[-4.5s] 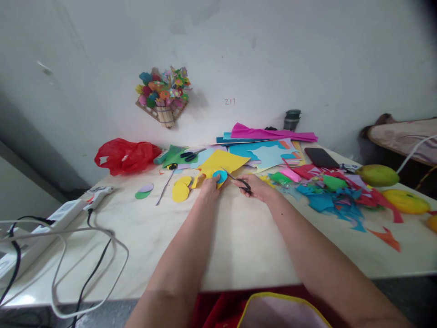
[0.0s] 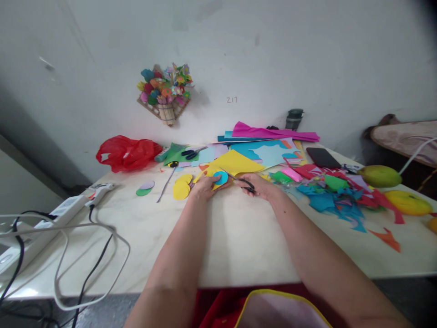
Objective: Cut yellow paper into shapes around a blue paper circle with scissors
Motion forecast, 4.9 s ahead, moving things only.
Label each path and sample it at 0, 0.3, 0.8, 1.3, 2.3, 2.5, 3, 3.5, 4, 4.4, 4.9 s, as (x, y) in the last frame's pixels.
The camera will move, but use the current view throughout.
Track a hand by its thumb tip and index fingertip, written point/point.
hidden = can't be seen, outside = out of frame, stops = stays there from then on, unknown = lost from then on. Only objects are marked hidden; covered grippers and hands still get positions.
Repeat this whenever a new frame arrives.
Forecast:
black-handled scissors: (243, 183) (243, 183) (243, 184) (244, 184) (243, 184) (243, 184) (244, 185) (245, 186) (245, 186) (246, 186) (256, 185)
right hand: (231, 182)/(239, 185) (233, 181)/(241, 184) (233, 179)/(242, 184) (233, 181)/(242, 185) (235, 185)/(242, 186) (236, 184)/(242, 186) (237, 183)/(244, 186) (236, 185)/(244, 186) (236, 185)/(243, 186) (237, 188)/(241, 187) (249, 188)/(256, 191)

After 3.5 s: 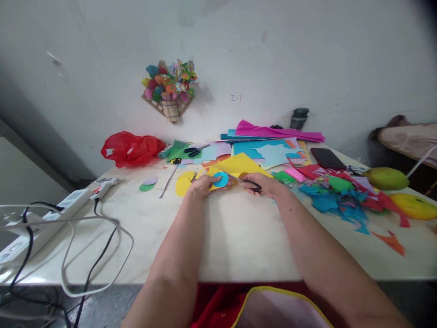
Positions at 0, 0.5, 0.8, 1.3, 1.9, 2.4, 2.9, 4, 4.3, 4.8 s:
black-handled scissors: (247, 184) (248, 184) (249, 185) (259, 183) (251, 172) (243, 181) (244, 184) (246, 189) stops
yellow paper sheet: (238, 166) (237, 166) (238, 167) (233, 166) (230, 166) (230, 166) (228, 166) (225, 162) (224, 162) (228, 159)
left hand: (223, 178)/(228, 175) (223, 179)/(227, 177) (223, 180)/(227, 178) (219, 174)/(222, 170) (222, 175)/(220, 172) (223, 177)/(223, 173) (224, 175)/(223, 176) (233, 179)/(228, 181) (232, 176)/(227, 177) (227, 172)/(221, 172)
right hand: (238, 183)/(246, 184) (239, 183)/(246, 184) (239, 186)/(243, 185) (252, 187)/(258, 189) (241, 178)/(248, 175) (242, 186)/(243, 183) (238, 179)/(234, 173) (222, 173)/(234, 180) (223, 181)/(232, 182) (222, 176)/(233, 180)

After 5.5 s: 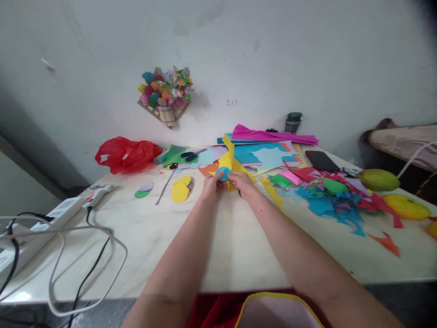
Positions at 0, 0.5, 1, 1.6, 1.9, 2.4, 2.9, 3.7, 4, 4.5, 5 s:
black-handled scissors: (239, 190) (239, 191) (241, 187) (240, 183) (238, 176) (238, 180) (239, 181) (234, 181) stops
blue paper circle: (223, 174) (222, 175) (218, 175) (210, 175) (209, 174) (210, 173) (210, 172) (214, 172) stops
yellow paper sheet: (229, 161) (229, 162) (228, 170) (225, 170) (225, 170) (225, 166) (225, 165) (228, 162) stops
left hand: (225, 168)/(223, 175) (227, 172)/(222, 176) (223, 170)/(216, 174) (214, 169)/(208, 173) (212, 168)/(207, 173) (214, 166)/(208, 169) (214, 165)/(209, 169) (218, 165)/(213, 169) stops
right hand: (223, 174)/(234, 179) (220, 174)/(232, 180) (242, 185)/(243, 183) (246, 187)/(244, 183) (235, 182)/(234, 179) (229, 180)/(238, 185) (229, 183)/(241, 188) (222, 180)/(232, 184) (225, 181)/(231, 184) (227, 181)/(233, 182) (229, 178)/(234, 181)

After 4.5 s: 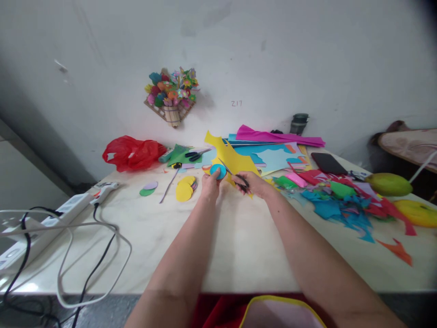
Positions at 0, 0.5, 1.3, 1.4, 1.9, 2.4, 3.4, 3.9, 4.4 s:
yellow paper sheet: (233, 160) (235, 163) (234, 175) stops
right hand: (231, 182)/(237, 183) (233, 178)/(238, 182) (232, 172)/(240, 177) (233, 171)/(239, 177) (229, 179)/(236, 185) (228, 181)/(236, 186) stops

